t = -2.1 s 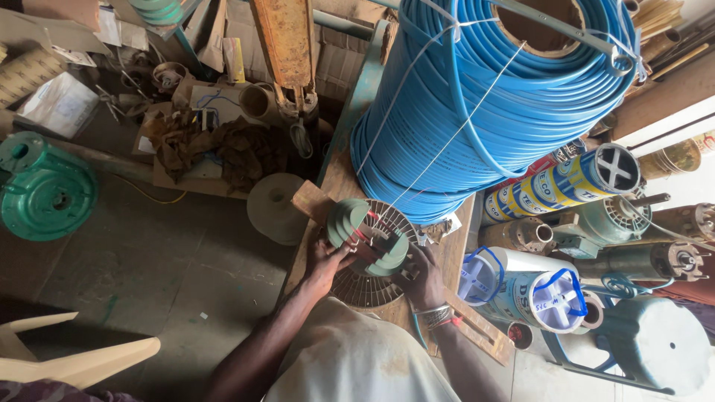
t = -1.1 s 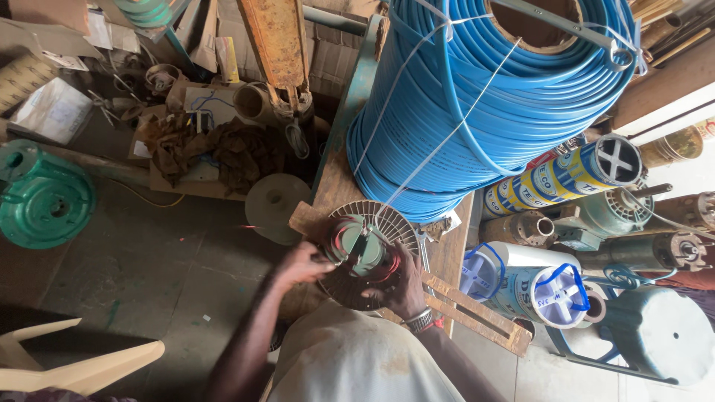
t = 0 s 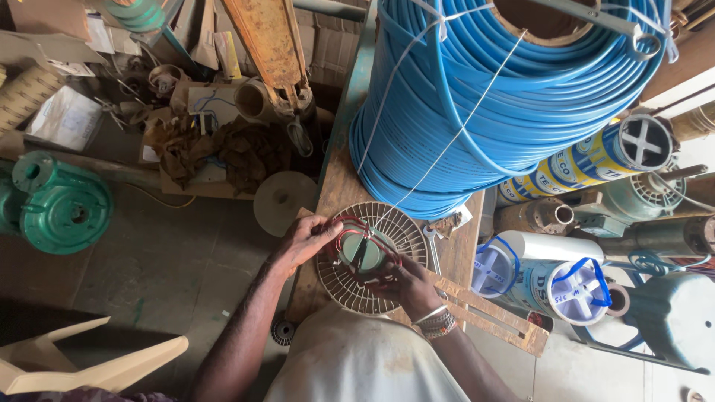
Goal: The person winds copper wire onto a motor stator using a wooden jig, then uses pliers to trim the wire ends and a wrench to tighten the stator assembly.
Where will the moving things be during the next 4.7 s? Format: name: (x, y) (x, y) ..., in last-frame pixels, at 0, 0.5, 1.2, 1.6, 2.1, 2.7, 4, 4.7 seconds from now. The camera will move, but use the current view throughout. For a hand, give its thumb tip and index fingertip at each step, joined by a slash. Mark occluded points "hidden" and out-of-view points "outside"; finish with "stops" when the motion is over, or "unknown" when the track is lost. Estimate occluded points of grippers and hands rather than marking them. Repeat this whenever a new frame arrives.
red copper wire coil: (363, 246) (359, 239) (358, 238) (348, 240) (352, 236) (356, 243) (357, 276) (410, 324)
left hand: (340, 227)/(335, 226) (349, 234)/(339, 227) (347, 242)/(341, 232) (334, 245)/(342, 235) (344, 241)/(345, 230) (339, 237)/(348, 219) (337, 270)/(346, 252) (393, 303)/(410, 296)
right hand: (392, 264)/(384, 257) (389, 268)/(384, 254) (381, 268)/(382, 247) (373, 271)/(378, 245) (385, 259)/(383, 244) (386, 261)/(384, 242) (392, 292)/(386, 272) (441, 357)/(433, 344)

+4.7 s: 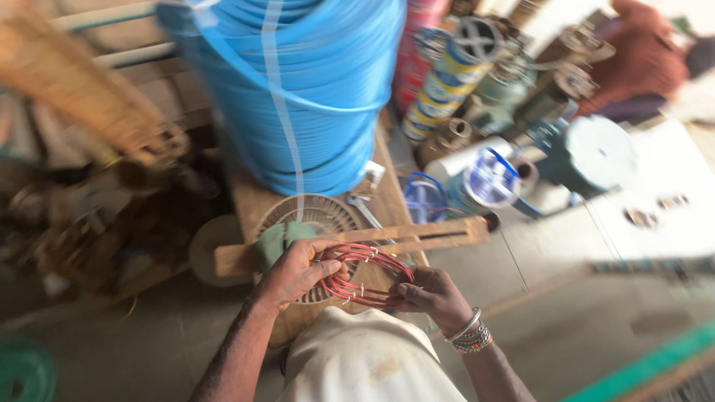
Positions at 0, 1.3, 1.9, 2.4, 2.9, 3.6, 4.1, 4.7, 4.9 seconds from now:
red copper wire coil: (363, 275) outside outside outside hidden hidden hidden hidden hidden
slotted wooden winding jig with green stepped formers: (355, 245) (446, 237) (420, 235) (409, 238) (354, 244) (308, 240) (216, 138) (199, 111) (198, 100)
left hand: (337, 265)/(350, 251) (427, 248)/(441, 238) (406, 267)/(417, 259) (380, 257)/(398, 257) (400, 295)/(406, 283) (272, 269)/(286, 250) (112, 136)/(146, 101) (162, 126)/(177, 78) (152, 133)/(204, 90)
right hand: (402, 286)/(394, 280) outside outside outside (491, 260)/(493, 252) (374, 257)/(368, 232) (259, 240)/(284, 191) (229, 179)/(270, 80) (232, 167)/(270, 87)

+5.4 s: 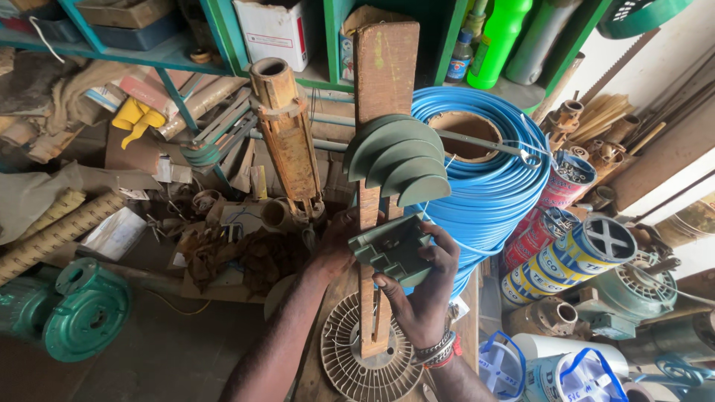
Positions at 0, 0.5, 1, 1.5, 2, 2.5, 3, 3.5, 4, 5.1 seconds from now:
slotted wooden winding jig with green stepped formers: (382, 212) (389, 215) (396, 219) (404, 221) (412, 224) (415, 225) (415, 230) (414, 228) (420, 228) (417, 235)
left hand: (376, 220)/(385, 220) (379, 241)/(387, 226) (383, 232)/(392, 225) (387, 232)/(396, 225) (394, 245)/(409, 232) (400, 243)/(410, 237) (402, 248)/(412, 235) (400, 239)/(408, 237) (412, 238)/(419, 233) (420, 250)/(431, 233)
right hand: (372, 280)/(423, 247) (381, 285)/(433, 255) (383, 287)/(439, 262) (385, 287)/(442, 264) (390, 292)/(450, 270) (394, 291)/(454, 272) (391, 295)/(453, 281) (389, 296)/(450, 283) (393, 292)/(455, 280) (390, 302)/(452, 285)

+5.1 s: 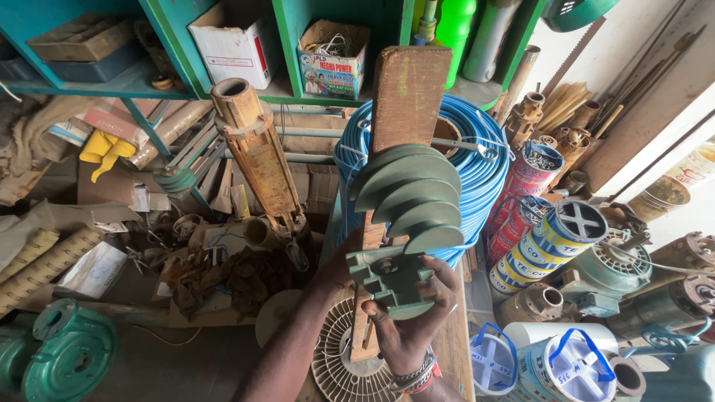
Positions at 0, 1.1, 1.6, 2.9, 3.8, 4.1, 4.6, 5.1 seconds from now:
slotted wooden winding jig with green stepped formers: (385, 237) (363, 235) (343, 242) (394, 222) (353, 217) (341, 218) (373, 224) (377, 226)
steel combination wrench: hidden (430, 356) (431, 355) hidden (473, 271) (431, 274) (432, 265) (449, 299)
left hand: (394, 251)/(404, 233) (351, 278)/(356, 258) (332, 254)/(333, 245) (377, 255)/(391, 253) (343, 240)/(356, 245) (330, 246)/(336, 226) (356, 260)/(371, 247) (362, 270)/(372, 283)
right hand: (364, 306)/(423, 281) (437, 388)/(438, 371) (430, 384)/(444, 364) (412, 281)/(406, 283) (507, 295)/(485, 287) (457, 292)/(434, 281) (447, 272)/(421, 261) (470, 314)/(446, 299)

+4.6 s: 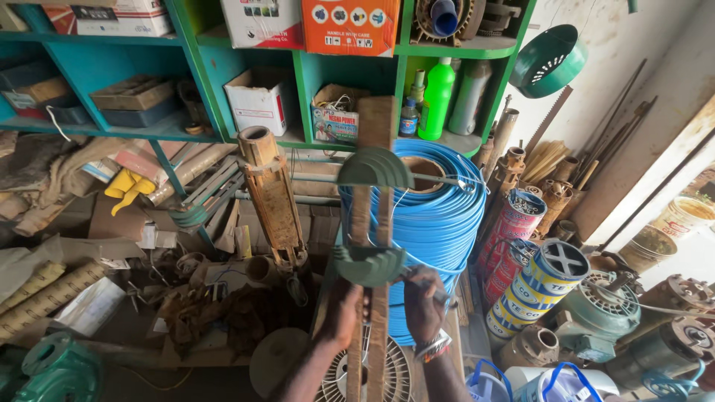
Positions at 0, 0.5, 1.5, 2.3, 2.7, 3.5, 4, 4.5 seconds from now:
slotted wooden winding jig with green stepped formers: (370, 246) (374, 247) (324, 226) (366, 267) (378, 297) (383, 304) (370, 302) (376, 302)
steel combination wrench: (422, 285) (437, 315) (410, 321) (437, 299) (443, 305) (438, 288) (442, 332) (436, 345)
left hand: (355, 276)/(368, 268) (360, 286)/(368, 300) (313, 275)/(334, 282) (353, 298)/(361, 310) (361, 327)/(370, 341) (362, 341)/(378, 353) (352, 332)/(364, 349) (355, 334)/(370, 347)
right hand: (434, 288)/(412, 280) (455, 327)/(434, 314) (440, 352)/(426, 334) (441, 297)/(425, 291) (451, 301)/(434, 302) (441, 287)/(426, 287) (436, 328)/(425, 330) (421, 341)/(415, 339)

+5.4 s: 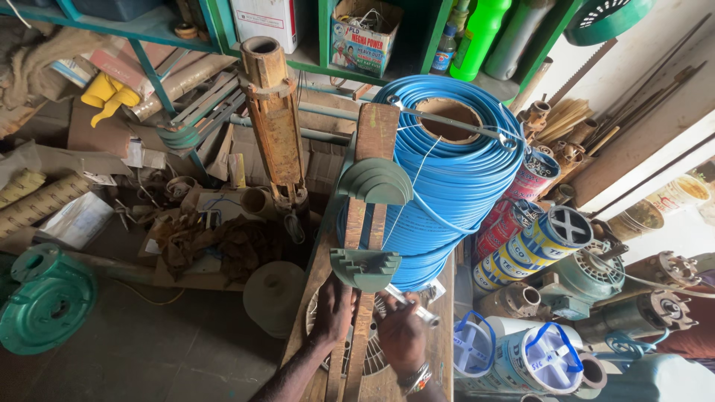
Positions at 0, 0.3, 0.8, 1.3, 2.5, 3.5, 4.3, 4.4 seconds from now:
steel combination wrench: (411, 306) (438, 271) (433, 236) (446, 323) (373, 293) (439, 283) (389, 244) (394, 243)
left hand: (346, 274)/(359, 284) (348, 278)/(357, 293) (353, 277)/(362, 293) (340, 272)/(350, 280) (329, 280)/(351, 276) (343, 269)/(353, 280) (349, 280)/(354, 294) (349, 280)/(354, 293)
right hand: (411, 313)/(406, 298) (435, 268)/(425, 269) (444, 230)/(427, 236) (447, 363)/(434, 359) (395, 292)/(394, 292) (452, 294)/(445, 292) (419, 248)/(410, 239) (427, 253)/(421, 243)

